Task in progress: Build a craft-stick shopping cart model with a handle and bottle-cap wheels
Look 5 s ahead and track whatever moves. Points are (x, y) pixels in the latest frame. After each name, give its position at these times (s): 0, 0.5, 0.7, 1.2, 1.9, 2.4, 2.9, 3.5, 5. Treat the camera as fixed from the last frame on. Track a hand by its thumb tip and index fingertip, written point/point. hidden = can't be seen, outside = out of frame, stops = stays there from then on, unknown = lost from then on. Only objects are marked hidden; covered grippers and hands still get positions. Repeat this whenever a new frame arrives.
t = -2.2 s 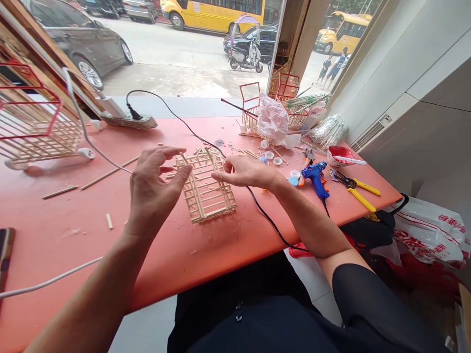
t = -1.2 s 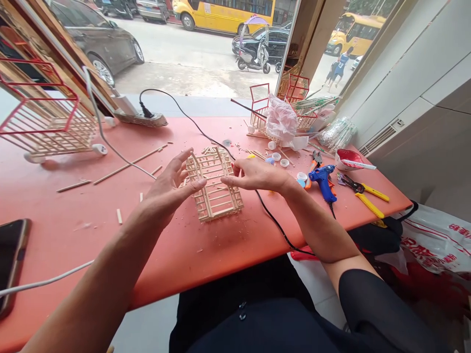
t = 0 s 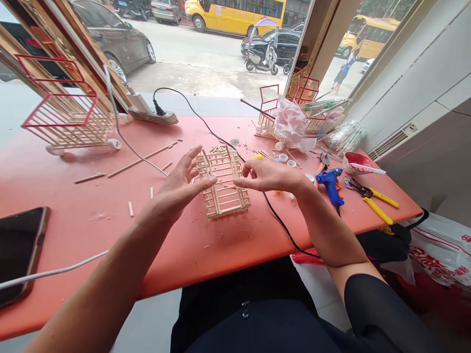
left hand: (222, 182)/(204, 145) (222, 182)/(204, 145) (222, 183)/(205, 146) (222, 180)/(207, 148) (224, 184)/(207, 148) (227, 191)/(207, 147) (217, 173)/(196, 145) (222, 181)/(204, 147) (223, 181)/(201, 146)
right hand: (231, 183)/(245, 181) (235, 190)/(245, 183) (234, 191)/(245, 186) (233, 195)/(247, 189) (236, 196)/(249, 191) (234, 205)/(248, 195) (239, 177)/(252, 182) (239, 185)/(235, 170) (228, 171)/(221, 147)

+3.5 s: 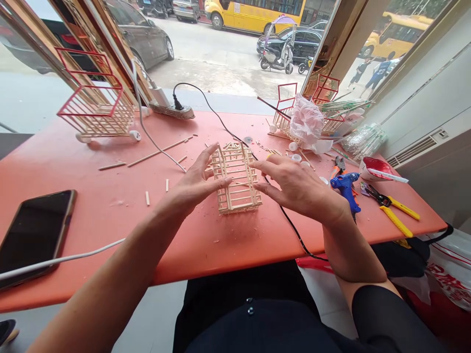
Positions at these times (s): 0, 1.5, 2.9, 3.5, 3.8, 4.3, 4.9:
left hand: (237, 179)/(220, 143) (238, 178)/(217, 142) (227, 149)/(230, 150) (225, 152)/(228, 152) (226, 154)/(228, 156) stops
right hand: (253, 184)/(249, 169) (244, 169)/(238, 144) (242, 151)/(243, 155) (242, 151)/(244, 155) (243, 152)/(243, 153) (234, 209)/(219, 190) (237, 213)/(220, 189)

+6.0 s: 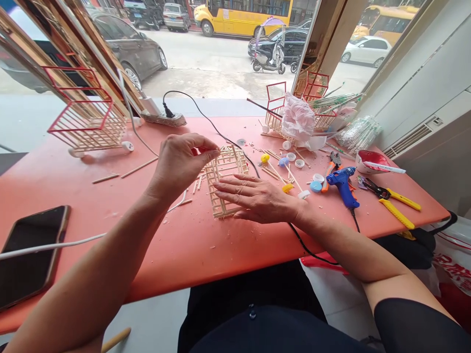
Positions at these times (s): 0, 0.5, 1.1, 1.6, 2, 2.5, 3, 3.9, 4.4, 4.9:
left hand: (219, 151)/(219, 151) (217, 151)/(219, 153) (216, 154)/(218, 153) (219, 153)/(217, 147) (228, 164)/(216, 138) (227, 183)/(214, 138) (229, 193)/(216, 134) (229, 199)/(222, 137) (231, 199)/(221, 136) unknown
right hand: (230, 216)/(214, 195) (232, 217)/(215, 193) (232, 217)/(214, 193) (236, 222)/(217, 202) (240, 220)/(219, 200) (247, 189)/(243, 167) (240, 198)/(236, 151) (241, 196)/(238, 151) (240, 193)/(237, 151) (240, 183)/(236, 147)

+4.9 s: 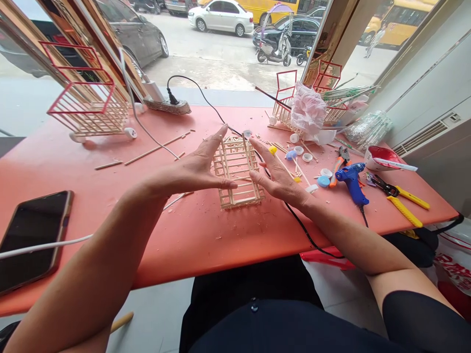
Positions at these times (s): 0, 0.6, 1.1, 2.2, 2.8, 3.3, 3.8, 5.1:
stick axle with yellow bottle-cap wheels: (285, 165) (285, 165) (285, 165) (285, 165) (284, 166) (287, 142) (240, 187) (247, 192)
right hand: (248, 174)/(245, 137) (247, 173)/(246, 138) (250, 173)/(248, 138) (303, 126)/(293, 106) (284, 164)/(291, 169) (288, 150)/(288, 156) (255, 183)/(259, 184) (263, 170)/(263, 173)

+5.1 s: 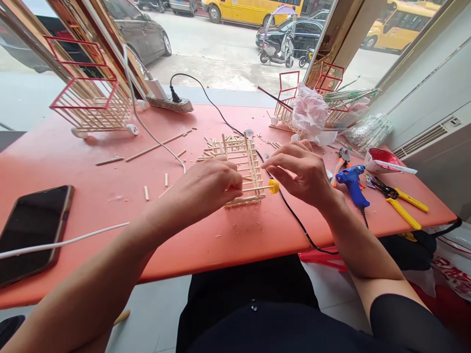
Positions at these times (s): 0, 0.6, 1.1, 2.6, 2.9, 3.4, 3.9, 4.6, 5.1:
stick axle with yellow bottle-cap wheels: (248, 190) (249, 191) (249, 191) (222, 164) (218, 157) (221, 162) (217, 161) stops
blue hot glue gun: (352, 180) (352, 180) (352, 180) (359, 181) (373, 185) (309, 204) (279, 200) stops
left hand: (238, 188)/(232, 199) (235, 189)/(232, 201) (235, 189)/(230, 201) (221, 167)/(217, 172) (220, 159)/(219, 163) stops
right hand: (264, 169)/(264, 172) (267, 164)/(269, 170) (267, 163)/(270, 171) (357, 190)/(366, 185) (365, 191)/(370, 186) (305, 221)/(298, 218) (278, 215)/(276, 217) (275, 212)/(280, 220) (275, 213)/(280, 218)

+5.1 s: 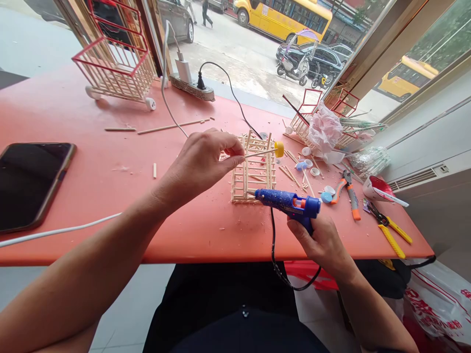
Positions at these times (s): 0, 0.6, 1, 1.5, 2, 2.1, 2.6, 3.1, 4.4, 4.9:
blue hot glue gun: (290, 204) (290, 205) (288, 205) (288, 206) (292, 206) (291, 206) (344, 206) (313, 208) stops
right hand: (287, 217)/(289, 223) (288, 219)/(289, 225) (286, 218)/(289, 227) (287, 219)/(300, 234) (289, 219)/(299, 233) (289, 220)/(296, 232) (334, 223)/(318, 228) (308, 221)/(309, 233) (309, 221)/(316, 239) (308, 223)/(315, 240)

